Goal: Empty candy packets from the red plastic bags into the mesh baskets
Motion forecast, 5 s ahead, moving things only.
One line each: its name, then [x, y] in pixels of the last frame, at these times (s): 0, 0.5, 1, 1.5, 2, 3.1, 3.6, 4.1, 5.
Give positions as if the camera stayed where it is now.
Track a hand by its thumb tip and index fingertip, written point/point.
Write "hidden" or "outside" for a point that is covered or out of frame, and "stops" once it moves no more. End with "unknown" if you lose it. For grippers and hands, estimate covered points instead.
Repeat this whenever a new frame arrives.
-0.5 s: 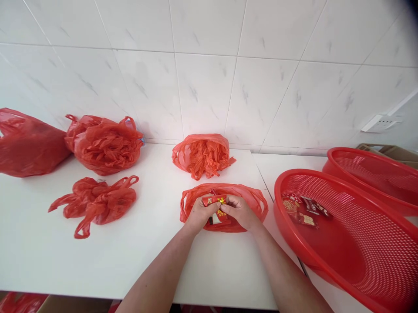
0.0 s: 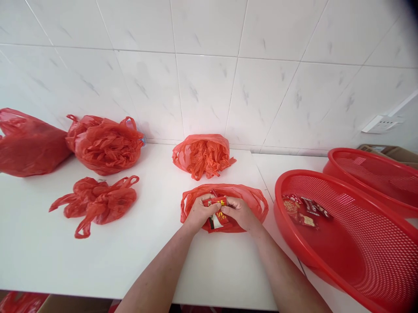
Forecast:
red candy packet with bride and groom print: [217, 212] [221, 206] [221, 197] [226, 195] [224, 203] [221, 206] [207, 190] [220, 207] [221, 207]
left hand: [221, 203]/[217, 206] [223, 207]/[222, 202] [220, 203]/[219, 202] [224, 206]/[224, 209] [220, 202]/[219, 204] [217, 199]/[211, 206] [199, 187]/[198, 193] [218, 203]/[216, 196] [210, 209]/[217, 209]
right hand: [221, 207]/[222, 211] [229, 198]/[237, 206] [221, 206]/[219, 200] [225, 202]/[222, 197] [222, 206]/[219, 201] [227, 200]/[225, 198] [239, 189]/[239, 198] [236, 192]/[235, 197] [237, 207]/[229, 195]

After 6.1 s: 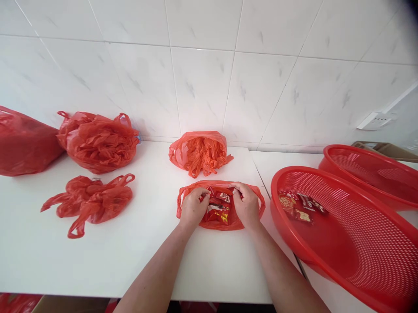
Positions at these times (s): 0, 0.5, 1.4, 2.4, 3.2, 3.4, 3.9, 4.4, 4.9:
small red candy packet with white dots: [209, 194] [211, 196] [219, 196] [219, 200] [226, 194] [219, 200] [216, 201] stops
left hand: [208, 196]/[210, 195] [203, 195]/[205, 190] [213, 202]/[213, 192] [216, 198]/[217, 197] [197, 187]/[197, 191] [213, 196]/[211, 198] [211, 195]/[211, 199] [217, 197]/[215, 201] [217, 197]/[216, 201]
right hand: [238, 191]/[229, 186] [221, 203]/[218, 193] [221, 200]/[221, 196] [224, 196]/[225, 199] [234, 189]/[233, 194] [227, 192]/[225, 196] [223, 197]/[223, 200] [221, 197]/[222, 203] [221, 199]/[219, 199]

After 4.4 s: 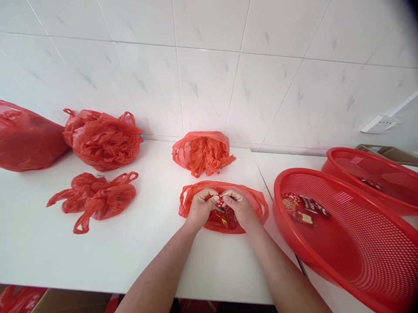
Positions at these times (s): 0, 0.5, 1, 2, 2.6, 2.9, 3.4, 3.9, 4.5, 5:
left hand: [220, 196]/[218, 200] [221, 196]/[219, 200] [219, 196]/[217, 197] [221, 201]/[209, 176] [216, 196]/[217, 198] [217, 196]/[215, 196] [220, 197]/[217, 194] [218, 198]/[216, 192] [211, 198]/[219, 198] [215, 201]/[218, 200]
right hand: [224, 197]/[225, 202] [224, 198]/[222, 199] [229, 193]/[228, 197] [223, 196]/[220, 194] [220, 200]/[222, 198] [221, 200]/[227, 204] [220, 202]/[220, 204] [225, 195]/[224, 203] [241, 196]/[241, 202] [240, 209]/[236, 206]

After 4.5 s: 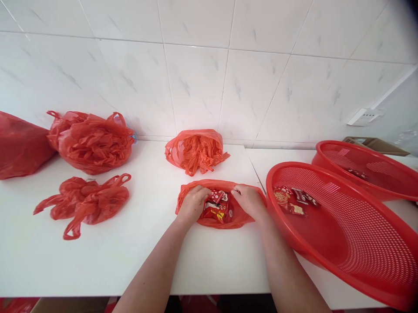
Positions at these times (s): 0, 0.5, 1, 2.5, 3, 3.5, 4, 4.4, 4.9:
red candy packet with bride and groom print: [216, 212] [216, 212] [216, 212] [206, 192] [217, 193] [218, 195] [219, 188] [220, 194] [217, 200]
left hand: [205, 196]/[213, 195] [209, 199]/[212, 197] [206, 196]/[210, 194] [202, 188]/[203, 191] [211, 196]/[207, 187] [215, 200]/[212, 200] [213, 196]/[210, 199] [214, 197]/[213, 198] [215, 197]/[215, 194]
right hand: [234, 192]/[234, 198] [234, 205]/[229, 202] [230, 205]/[237, 201] [215, 197]/[216, 199] [218, 196]/[216, 197] [224, 189]/[226, 193] [216, 199]/[216, 197] [220, 201]/[223, 202] [219, 200]/[220, 201]

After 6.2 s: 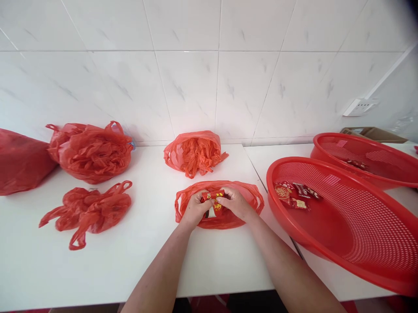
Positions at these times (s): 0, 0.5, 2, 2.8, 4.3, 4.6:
red candy packet with bride and groom print: [214, 204] [209, 201] [217, 200] [221, 197] [220, 186] [222, 186]
left hand: [215, 200]/[214, 200] [208, 193]/[208, 195] [215, 199]/[217, 195] [216, 198]/[211, 202] [211, 195]/[211, 195] [192, 190]/[199, 186]
right hand: [219, 199]/[220, 201] [216, 201]/[216, 199] [220, 195]/[218, 194] [222, 192]/[222, 192] stops

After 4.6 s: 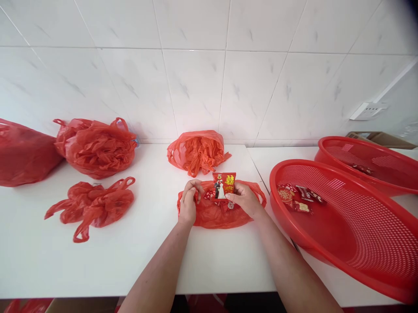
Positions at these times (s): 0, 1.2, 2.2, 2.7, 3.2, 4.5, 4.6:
red candy packet with bride and groom print: [224, 186] [218, 207] stops
left hand: [194, 189]/[201, 185] [217, 198]/[219, 191] [219, 198]/[217, 196] [217, 199]/[216, 201] [222, 202]/[218, 198] [219, 198]/[217, 200] [219, 198]/[217, 199]
right hand: [226, 195]/[223, 190] [223, 196]/[221, 198] [223, 193]/[222, 198] [220, 197]/[220, 201] [222, 194]/[227, 202] [219, 198]/[224, 203] [217, 199]/[224, 205]

